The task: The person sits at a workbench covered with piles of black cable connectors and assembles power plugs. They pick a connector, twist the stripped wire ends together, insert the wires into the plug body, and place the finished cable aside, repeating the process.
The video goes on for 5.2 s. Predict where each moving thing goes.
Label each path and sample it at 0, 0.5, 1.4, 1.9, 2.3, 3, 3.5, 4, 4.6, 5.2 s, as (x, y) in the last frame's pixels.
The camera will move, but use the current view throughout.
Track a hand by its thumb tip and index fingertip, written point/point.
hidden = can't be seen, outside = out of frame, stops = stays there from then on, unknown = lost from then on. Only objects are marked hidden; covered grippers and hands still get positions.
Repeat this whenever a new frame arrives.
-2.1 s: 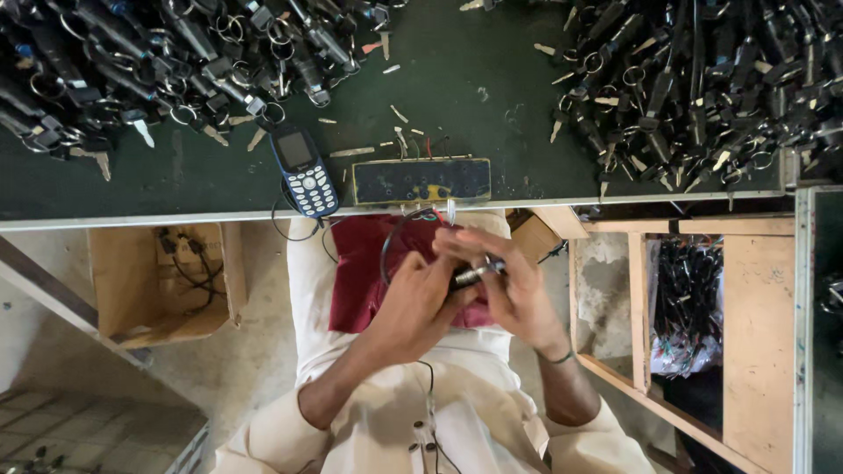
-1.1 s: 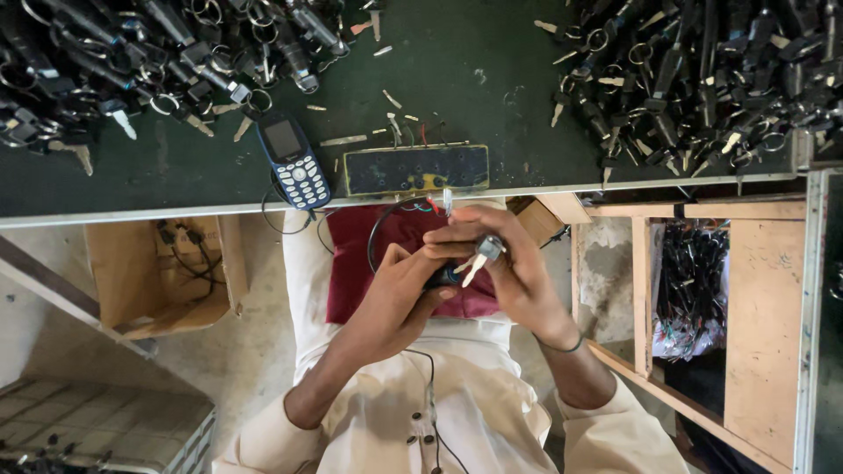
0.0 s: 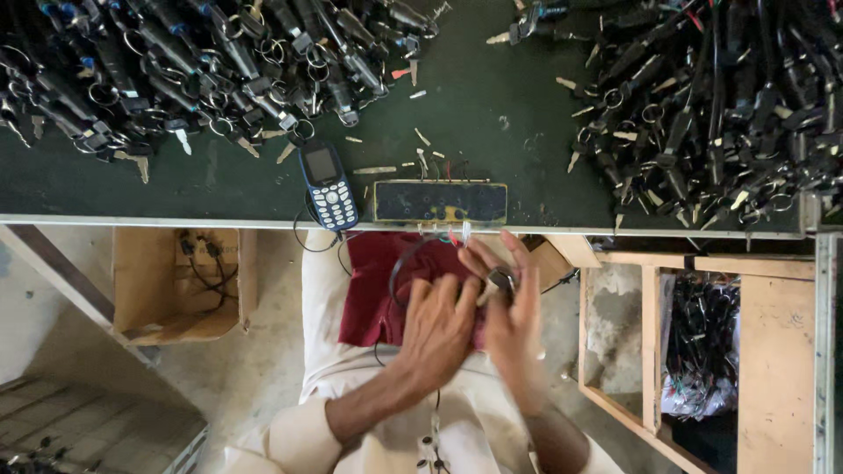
black ignition switch with cable: (477, 292) (430, 92) hidden hidden hidden hidden hidden hidden hidden hidden
black ignition switch with cable: hidden hidden outside (437, 249) (431, 251) (460, 273) (454, 277) (457, 284) (460, 289) (460, 293)
keys on a ring: (499, 280) (469, 116) hidden hidden hidden hidden hidden hidden hidden hidden
left hand: (470, 313)/(478, 281) (416, 103)/(406, 50) (428, 300)/(441, 290) (441, 240)/(459, 235) (433, 238)/(449, 240) (468, 267)/(473, 258) (465, 268)/(466, 258) (461, 274)/(460, 265) stops
right hand: (487, 282)/(492, 225) (728, 246)/(732, 212) outside (486, 260)/(461, 272) (494, 229)/(481, 219) (488, 247)/(470, 239) (473, 251)/(465, 253) (465, 272)/(455, 263) (466, 268)/(476, 269) (474, 269)/(478, 276)

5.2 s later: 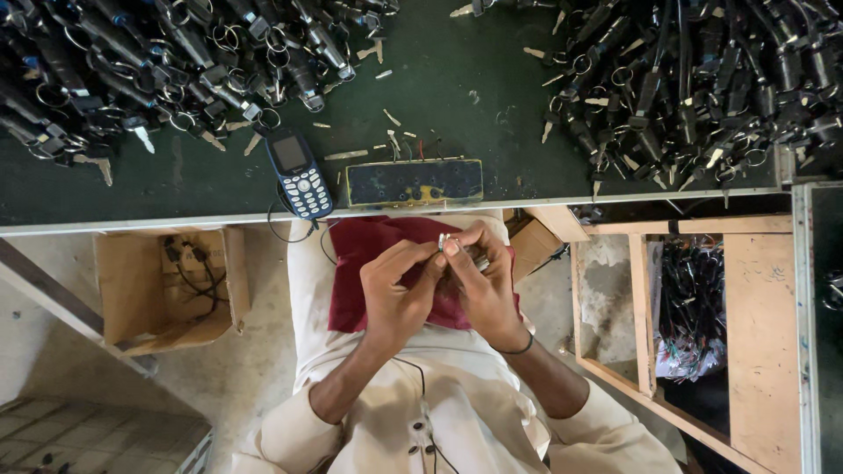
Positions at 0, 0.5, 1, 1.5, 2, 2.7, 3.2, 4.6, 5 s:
black ignition switch with cable: (440, 270) (441, 273) (414, 288) (423, 281) (420, 279) (415, 286) (413, 292) (407, 291) (401, 293)
left hand: (442, 255)/(438, 246) (447, 260)/(447, 252) (425, 240)/(425, 244) (431, 225)/(428, 233) (427, 225)/(423, 221) (414, 219)/(409, 220) (410, 226)/(408, 227) (404, 222)/(398, 229) (400, 215)/(396, 220)
right hand: (452, 245)/(457, 252) (452, 247)/(451, 249) (475, 246)/(460, 229) (478, 226)/(463, 241) (444, 233)/(457, 246) (425, 231)/(419, 234) (428, 218)/(420, 220) (427, 220)/(421, 221) (442, 223)/(435, 245)

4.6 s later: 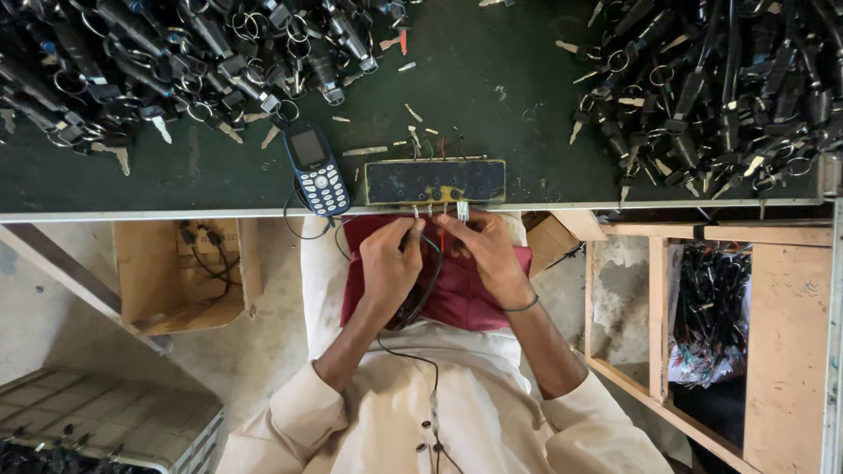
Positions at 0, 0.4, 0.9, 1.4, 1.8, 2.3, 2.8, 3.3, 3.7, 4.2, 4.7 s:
black ignition switch with cable: (421, 292) (415, 294) (410, 294) (467, 292) (453, 285) (458, 277) (458, 278) (368, 47) hidden hidden hidden
black ignition switch with cable: hidden hidden hidden hidden hidden hidden hidden hidden hidden outside (448, 242)
keys on a ring: hidden hidden hidden (486, 286) (692, 199) (516, 228) (475, 241) hidden hidden hidden hidden
left hand: (422, 223)/(416, 229) (418, 215)/(414, 219) (418, 213)/(419, 222) (465, 308)/(458, 285) (469, 302)/(465, 278) (470, 292)/(471, 257) (471, 298)/(473, 265) (370, 101)/(415, 62) (341, 154)/(380, 101) (441, 260)/(456, 224) (447, 234)/(471, 241)
right hand: (446, 221)/(439, 221) (461, 224)/(452, 245) (435, 303)/(423, 285) (482, 304)/(477, 290) (647, 202)/(632, 198) (507, 227)/(498, 205) (456, 249)/(445, 216) (681, 190)/(682, 153) outside outside (513, 222)/(484, 209)

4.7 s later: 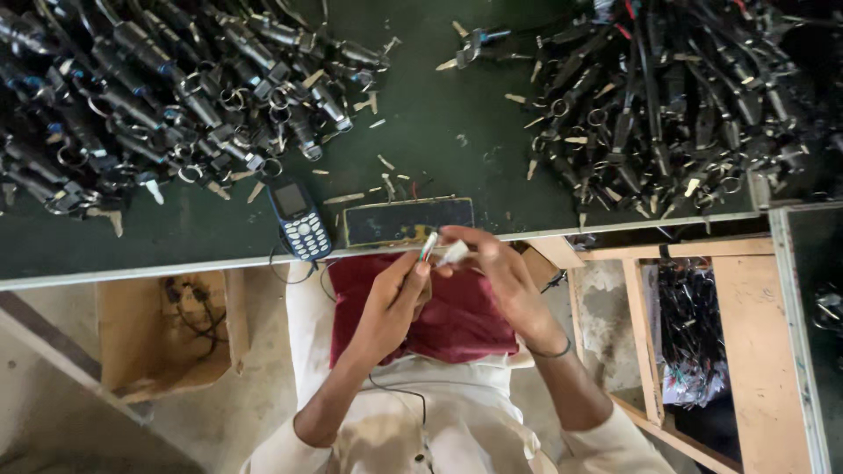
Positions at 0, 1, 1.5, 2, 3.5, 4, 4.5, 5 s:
black ignition switch with cable: (424, 274) (433, 286) (430, 283) (437, 291) (435, 297) (432, 301) (414, 328) (424, 327)
left hand: (422, 267)/(445, 272) (434, 278)/(441, 279) (428, 271)/(431, 271) (434, 271)/(446, 293) (435, 286)/(445, 275) (431, 286)/(434, 299) (415, 266)/(421, 280) (423, 263)/(429, 270)
right hand: (480, 251)/(454, 242) (463, 254)/(447, 258) (456, 257)/(443, 236) (451, 261)/(450, 254) (436, 271)/(435, 274) (441, 267)/(440, 276) (476, 268)/(459, 263) (475, 256)/(460, 262)

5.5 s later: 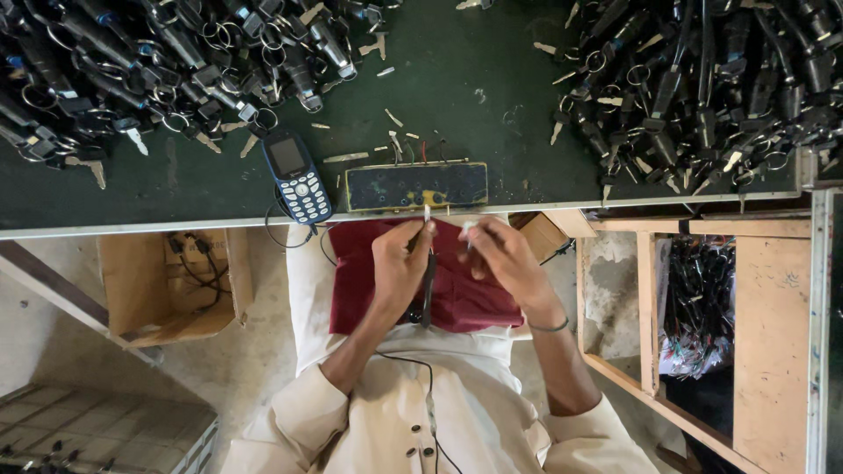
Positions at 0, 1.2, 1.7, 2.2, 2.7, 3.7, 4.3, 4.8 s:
black ignition switch with cable: (427, 296) (425, 297) (425, 296) (417, 297) (420, 297) (421, 294) (410, 292) (453, 298)
left hand: (431, 226)/(431, 229) (416, 228)/(415, 238) (413, 230)/(410, 243) (407, 226)/(403, 228) (405, 230)/(395, 247) (400, 229)/(404, 235) (399, 218)/(409, 226) (404, 280)/(408, 257)
right hand: (470, 233)/(462, 242) (434, 219)/(429, 217) (433, 220)/(428, 221) (433, 220)/(427, 223) (433, 219)/(428, 220) (432, 221)/(429, 225) (410, 302)/(391, 294) (457, 318)/(446, 290)

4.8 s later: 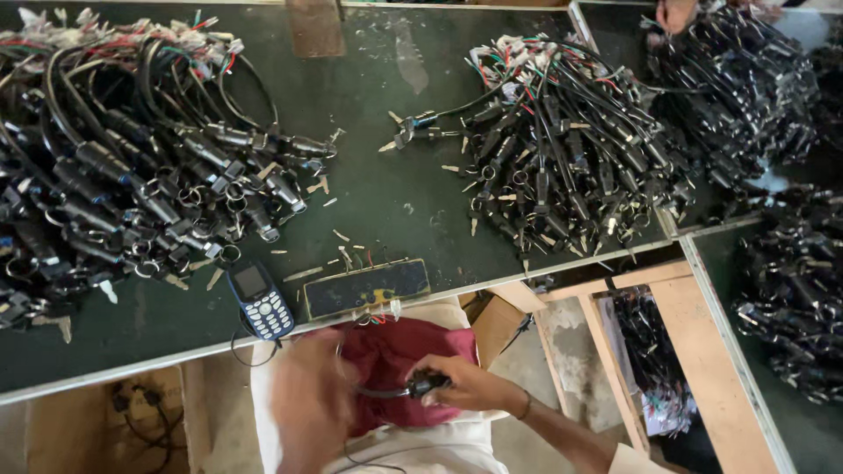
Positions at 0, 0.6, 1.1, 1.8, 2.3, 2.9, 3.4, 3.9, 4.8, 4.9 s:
black ignition switch with cable: (419, 384) (425, 374) (417, 359) (401, 351) (456, 413) hidden hidden hidden hidden hidden
black ignition switch with cable: hidden hidden hidden hidden hidden hidden (554, 112) (504, 182) (374, 363) (370, 364)
keys on a ring: hidden hidden (472, 301) (418, 339) (486, 399) hidden hidden hidden hidden hidden
left hand: (368, 371)/(368, 349) (427, 390)/(409, 380) (419, 371)/(414, 340) (403, 368)/(398, 335) (447, 428)/(461, 379) (340, 308)/(349, 268) (376, 398)/(384, 371) (377, 396)/(381, 365) (388, 343)/(407, 357) (386, 344)/(408, 354)
right hand: (425, 404)/(411, 378) (458, 381)/(453, 369) (463, 317)/(460, 300) (432, 339)/(411, 320) (597, 358)/(592, 292) (513, 196)/(510, 190) (524, 99)/(549, 91) unknown

